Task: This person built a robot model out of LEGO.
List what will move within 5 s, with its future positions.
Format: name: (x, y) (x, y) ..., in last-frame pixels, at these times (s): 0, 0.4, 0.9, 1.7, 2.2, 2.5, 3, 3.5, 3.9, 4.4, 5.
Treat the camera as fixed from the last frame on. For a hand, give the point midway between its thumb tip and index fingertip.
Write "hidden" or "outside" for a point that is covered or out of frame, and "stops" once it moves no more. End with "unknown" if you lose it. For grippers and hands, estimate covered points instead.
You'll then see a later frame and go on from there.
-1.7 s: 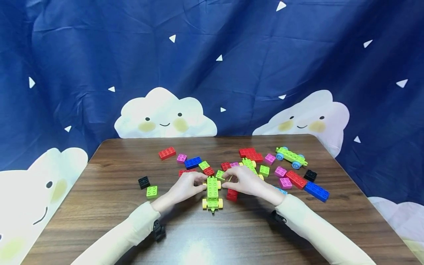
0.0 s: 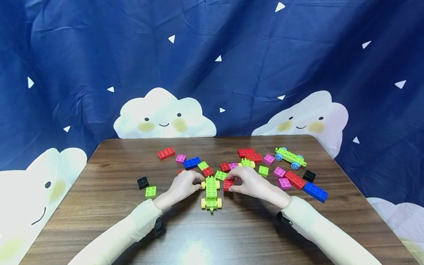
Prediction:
small red square brick: (228, 185) (223, 180) (215, 178) stops
right hand: (233, 185) (227, 180) (219, 178) (215, 178) (216, 180) (215, 179) (215, 180) (216, 178) stops

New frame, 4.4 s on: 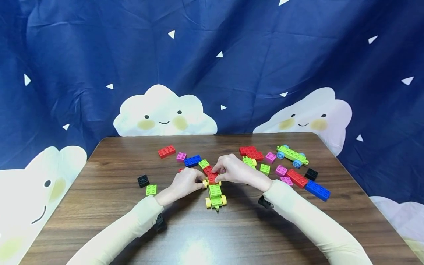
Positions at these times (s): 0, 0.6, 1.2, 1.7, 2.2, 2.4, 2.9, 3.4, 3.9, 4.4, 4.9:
lime green car base with yellow wheels: (250, 163) (250, 163) (250, 163) (250, 163) (250, 163) (250, 163) (253, 172) (252, 172) (252, 173) (251, 178) (251, 182)
right hand: (218, 177) (220, 176) (221, 176) (221, 177) (230, 168) (239, 162) (253, 164) (255, 168) (255, 168) (254, 170) (254, 173)

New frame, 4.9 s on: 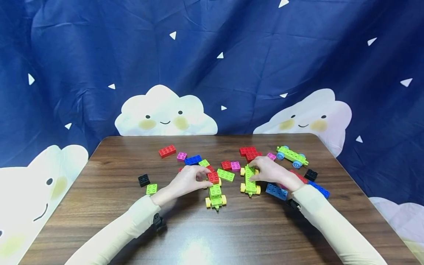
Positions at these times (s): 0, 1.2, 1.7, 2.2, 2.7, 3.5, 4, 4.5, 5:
lime green toy car with yellow wheels and stacked bricks: (215, 193) (214, 192) (214, 191) (211, 188) (208, 187) (208, 186) (206, 185) (205, 185) (203, 177)
small red square brick: (213, 177) (212, 177) (212, 175) (211, 173) (210, 171) (210, 171) (208, 169) stops
lime green car base with yellow wheels: (250, 181) (247, 188) (246, 189) (246, 189) (246, 191) (247, 193) (246, 194) stops
left hand: (217, 179) (217, 178) (217, 176) (215, 173) (214, 171) (216, 170) (213, 169) (219, 167) (237, 183)
right hand: (254, 173) (249, 180) (250, 182) (250, 183) (251, 184) (248, 186) (248, 187) stops

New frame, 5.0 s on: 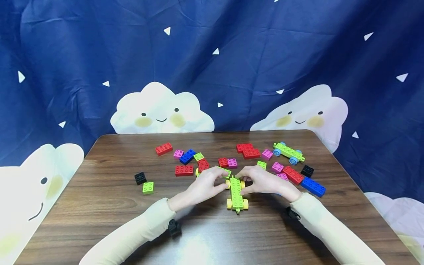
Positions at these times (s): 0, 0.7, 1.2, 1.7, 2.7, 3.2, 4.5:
lime green car base with yellow wheels: (237, 194) (234, 195) (229, 196) stops
small pink square brick: (232, 163) (232, 163) (232, 163) (232, 163) (231, 163) (232, 165) (232, 179)
left hand: (233, 180) (232, 183) (226, 185) stops
right hand: (243, 186) (241, 187) (236, 188) (237, 173) (237, 164) (238, 165) (236, 180)

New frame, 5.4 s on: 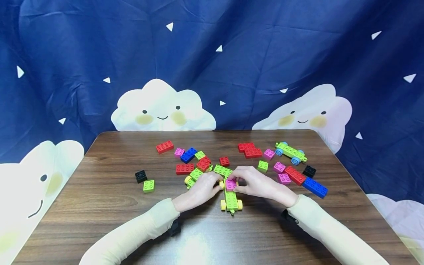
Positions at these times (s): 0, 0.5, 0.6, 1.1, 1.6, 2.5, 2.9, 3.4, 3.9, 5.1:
long lime green brick: (223, 171) (223, 171) (223, 171) (223, 171) (223, 171) (222, 171) (230, 172) (230, 171) (235, 169) (233, 185)
right hand: (234, 186) (234, 185) (234, 185) (235, 186) (234, 186) (233, 170) (240, 168) (238, 172) (241, 169) (235, 186)

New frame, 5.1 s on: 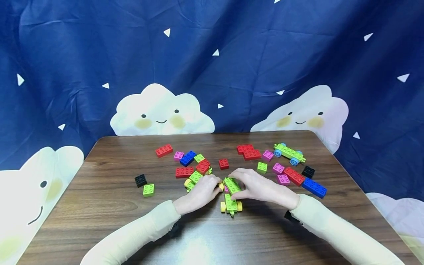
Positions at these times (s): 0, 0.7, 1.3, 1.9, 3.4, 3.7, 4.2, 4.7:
right hand: (234, 188) (236, 188) (234, 191) (233, 190) (233, 190) (235, 189) (235, 166) (230, 163)

